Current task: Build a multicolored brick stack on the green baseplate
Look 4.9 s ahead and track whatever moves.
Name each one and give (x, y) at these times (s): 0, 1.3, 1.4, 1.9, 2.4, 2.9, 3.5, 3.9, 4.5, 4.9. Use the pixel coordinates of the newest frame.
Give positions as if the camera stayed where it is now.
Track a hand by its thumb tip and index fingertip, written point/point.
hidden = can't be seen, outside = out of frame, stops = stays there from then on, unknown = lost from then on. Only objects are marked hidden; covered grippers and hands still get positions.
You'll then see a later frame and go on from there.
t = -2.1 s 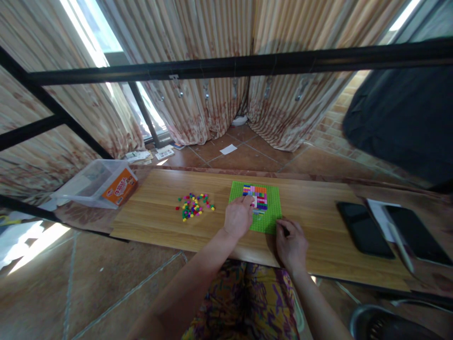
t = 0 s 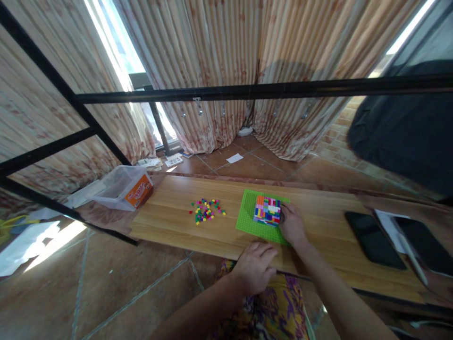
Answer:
green baseplate with multicolored brick stack: (264, 215) (255, 210) stops
pile of small colorful bricks: (206, 210) (206, 212) (206, 212) (204, 214) (205, 217) (207, 221) stops
small yellow brick: hidden hidden hidden hidden hidden (213, 229) (214, 228) (220, 225) (274, 205) (265, 205)
left hand: (274, 270)/(278, 253) (191, 203)/(190, 198) (193, 204)/(193, 198) (192, 208)/(196, 197) (186, 204)/(189, 197) stops
right hand: (281, 213)/(275, 207) (217, 208)/(220, 199) (212, 205)/(216, 197) (201, 200)/(199, 196) (194, 222)/(191, 220) (211, 216)/(208, 211) (216, 229)/(217, 231) (224, 226)/(222, 228) (276, 207)/(276, 207) (268, 207)/(266, 206)

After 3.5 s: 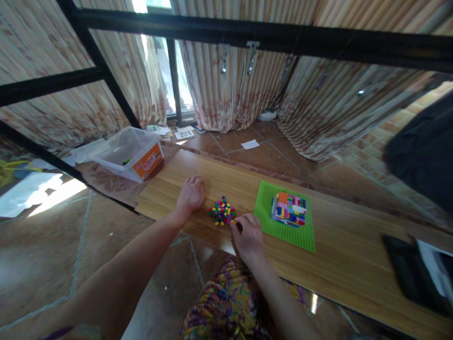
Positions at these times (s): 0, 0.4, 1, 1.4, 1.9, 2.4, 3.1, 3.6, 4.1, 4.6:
small yellow brick: (232, 222) (241, 221) (312, 213) (302, 211) (295, 206) (294, 207) (296, 206) (295, 207) hidden hidden
right hand: (233, 223)/(232, 225) (244, 222)/(241, 223) (312, 216)/(309, 214) (303, 213)/(298, 211) (298, 211)/(290, 207) (297, 211)/(290, 209) (298, 210)/(293, 211) (296, 212)/(289, 211) (312, 217)/(306, 211) (242, 231)/(238, 226)

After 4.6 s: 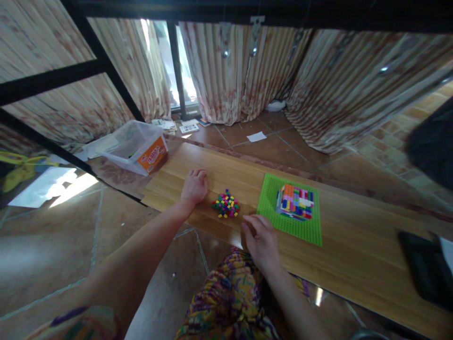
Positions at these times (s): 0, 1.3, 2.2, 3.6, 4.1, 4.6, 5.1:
small yellow brick: hidden (291, 217) (302, 201) hidden hidden hidden hidden
small yellow brick: hidden hidden hidden hidden hidden (237, 213) (308, 209)
right hand: (246, 224)/(241, 218) (293, 219)/(288, 216) (306, 204)/(300, 203) (295, 222)/(289, 216) (240, 213)/(234, 211) (240, 213)/(235, 215) (310, 214)/(306, 212)

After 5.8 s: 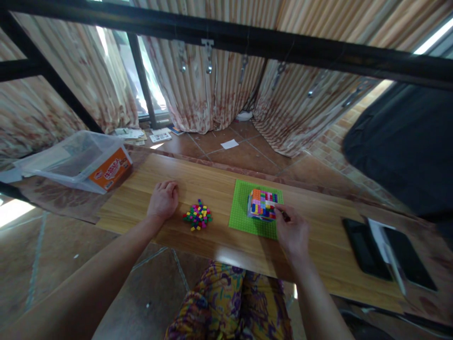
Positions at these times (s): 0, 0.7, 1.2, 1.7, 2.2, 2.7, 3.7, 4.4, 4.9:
small yellow brick: (273, 207) (271, 206) hidden hidden hidden hidden hidden (246, 241) (238, 256)
small purple brick: hidden hidden hidden hidden (201, 229) (217, 229) (276, 206) (242, 245) hidden
left hand: (175, 191)/(179, 187) (175, 191)/(180, 188) (175, 192)/(180, 189) (175, 192)/(180, 189) (175, 191)/(180, 188) (175, 191)/(179, 188) (175, 191)/(178, 187) (238, 244)/(236, 239) (241, 260)/(239, 268)
right hand: (276, 209)/(273, 207) (276, 213)/(270, 209) (221, 233)/(216, 228) (200, 229)/(196, 231) (204, 233)/(200, 233) (222, 232)/(218, 231) (278, 208)/(275, 206) (251, 242)/(250, 237) (242, 259)/(240, 253)

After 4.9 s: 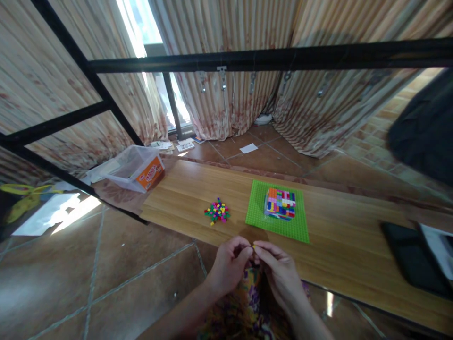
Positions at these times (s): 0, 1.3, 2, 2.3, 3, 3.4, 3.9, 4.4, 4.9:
small yellow brick: (253, 247) (303, 202) (289, 201) (287, 201) (288, 205) (289, 204) (289, 203) (288, 201) hidden
left hand: (256, 250)/(254, 258) (211, 194)/(212, 197) (196, 191)/(199, 193) stops
right hand: (257, 250)/(255, 245) (302, 201)/(299, 201) (287, 200)/(291, 200) (286, 197)/(289, 201) (287, 206)/(288, 205) (291, 205)/(288, 204) (290, 205)/(287, 206) (290, 203)/(286, 203) (286, 200)/(288, 201)

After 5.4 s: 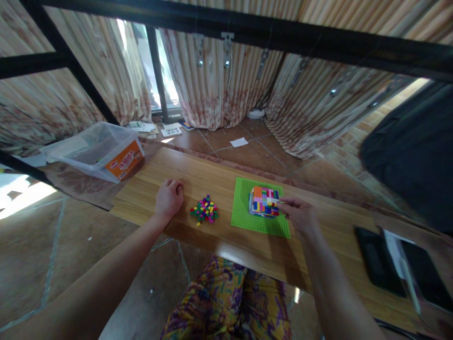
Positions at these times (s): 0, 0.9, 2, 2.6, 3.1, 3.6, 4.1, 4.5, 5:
green baseplate with multicolored brick stack: (260, 205) (260, 205) (260, 205) (260, 205) (258, 205) (259, 207) (251, 209) (248, 205) (257, 207)
small yellow brick: (198, 224) (198, 226) (278, 204) (277, 203) (275, 202) hidden hidden hidden hidden
right hand: (274, 201)/(278, 201) (202, 230)/(197, 228) (280, 204)/(279, 204) (278, 204)/(278, 203) (278, 203)/(278, 202) (278, 225)/(273, 218) (256, 230)/(254, 227) (245, 233)/(247, 228) (274, 237)/(272, 232)

